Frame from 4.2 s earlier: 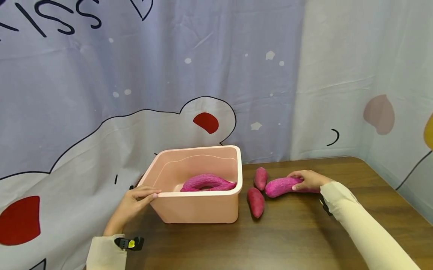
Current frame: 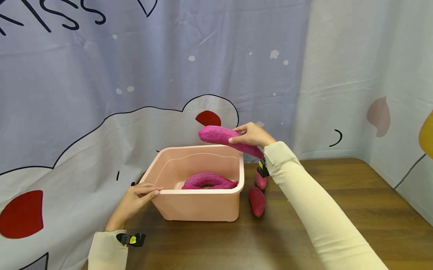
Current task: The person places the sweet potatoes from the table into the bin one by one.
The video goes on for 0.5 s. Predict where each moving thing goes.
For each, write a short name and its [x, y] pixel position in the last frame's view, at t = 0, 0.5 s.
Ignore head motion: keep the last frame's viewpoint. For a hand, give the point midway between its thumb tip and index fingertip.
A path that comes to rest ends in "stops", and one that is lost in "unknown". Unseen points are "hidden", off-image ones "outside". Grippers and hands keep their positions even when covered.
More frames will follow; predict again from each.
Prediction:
long magenta sweet potato: [231, 139] [219, 139]
right hand: [230, 137] [218, 137]

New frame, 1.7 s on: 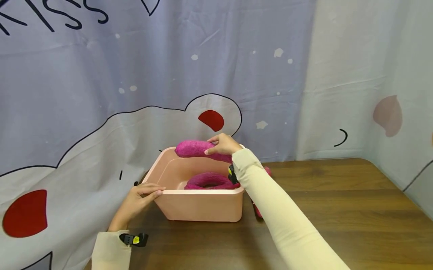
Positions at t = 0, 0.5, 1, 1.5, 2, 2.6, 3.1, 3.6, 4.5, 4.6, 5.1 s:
long magenta sweet potato: [206, 150] [209, 162] [212, 178] stops
right hand: [206, 148] [210, 157] [214, 161] [213, 158] [212, 154] [216, 147] [227, 142] [245, 140] [263, 155] [264, 157] [268, 167]

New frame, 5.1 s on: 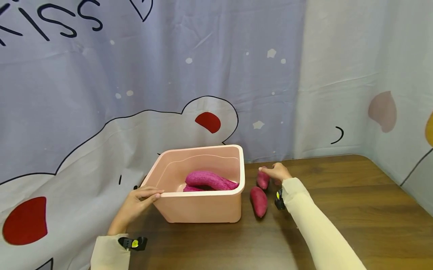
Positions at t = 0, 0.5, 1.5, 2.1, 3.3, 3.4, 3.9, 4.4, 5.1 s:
small reddish-purple sweet potato: [263, 178] [263, 178] [267, 178] [270, 175] [269, 167] [268, 167] [264, 163] [258, 157] [251, 152]
right hand: [266, 167] [261, 174] [263, 176] [267, 173] [264, 164] [264, 163] [261, 159] [255, 154] [248, 148]

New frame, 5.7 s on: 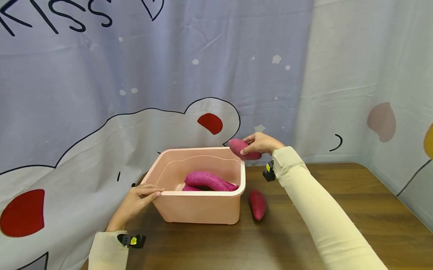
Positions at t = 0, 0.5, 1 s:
small reddish-purple sweet potato: [245, 149] [236, 149] [226, 150]
right hand: [241, 148] [231, 148] [222, 149]

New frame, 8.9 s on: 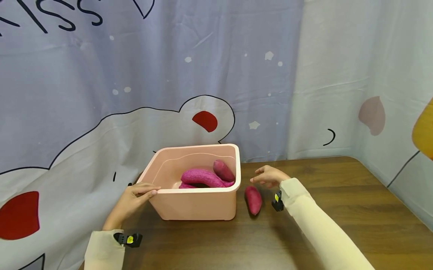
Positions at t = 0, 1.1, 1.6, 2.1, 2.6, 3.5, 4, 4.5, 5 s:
small tapered red sweet potato: [253, 200] [253, 200] [252, 201] [251, 201] [251, 201] [253, 196] [255, 189] [257, 180] [257, 172]
right hand: [252, 176] [252, 190] [250, 192] [248, 193] [247, 193] [248, 187] [249, 180] [252, 171] [252, 164]

